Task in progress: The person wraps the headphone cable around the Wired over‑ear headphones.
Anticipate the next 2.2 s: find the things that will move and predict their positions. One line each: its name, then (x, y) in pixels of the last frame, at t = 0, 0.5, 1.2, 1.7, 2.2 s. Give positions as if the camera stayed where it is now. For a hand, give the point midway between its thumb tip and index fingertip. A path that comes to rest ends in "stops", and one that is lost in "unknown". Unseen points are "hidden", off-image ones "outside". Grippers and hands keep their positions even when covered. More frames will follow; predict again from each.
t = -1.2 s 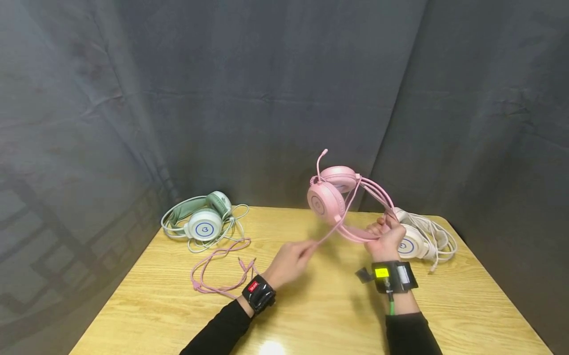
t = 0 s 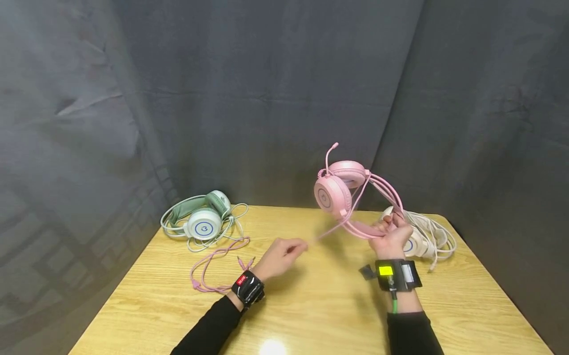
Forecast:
pink wired headset: (352, 198) (347, 199) (335, 208) (328, 230) hidden
left hand: (311, 252) (299, 243) (289, 225) (285, 206) unknown
right hand: (398, 218) (393, 217) (379, 213) (372, 216) unknown

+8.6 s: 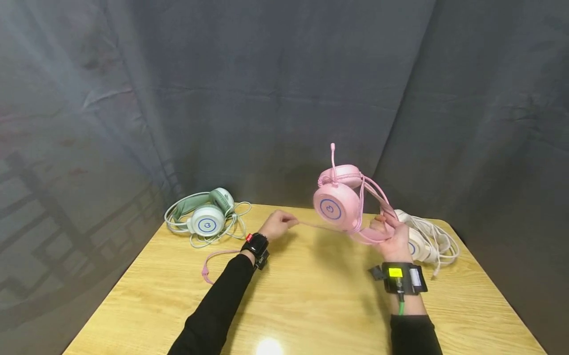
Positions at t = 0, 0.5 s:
pink wired headset: (352, 204) (342, 220)
left hand: (301, 224) (289, 215)

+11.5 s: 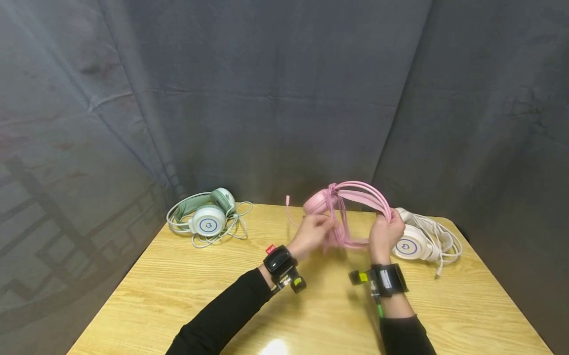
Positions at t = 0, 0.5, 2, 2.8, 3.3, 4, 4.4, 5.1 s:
pink wired headset: (344, 213) (338, 211) (309, 226) (322, 229) (325, 229) (330, 225) (335, 225) (335, 225)
left hand: (340, 225) (336, 224) (300, 219) (320, 238) (326, 248) (339, 249) (347, 248) (314, 240)
right hand: (384, 213) (374, 215) (329, 250) (357, 229) (359, 234) (360, 236) (365, 231) (369, 227)

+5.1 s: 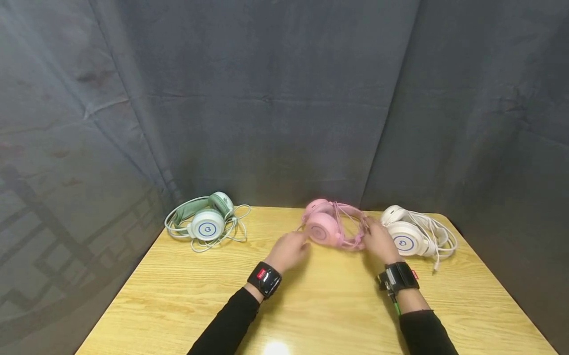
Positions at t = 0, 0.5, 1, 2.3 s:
left hand: (313, 240) (270, 238) (214, 218) (218, 230)
right hand: (367, 225) (356, 229) (352, 230) (344, 232)

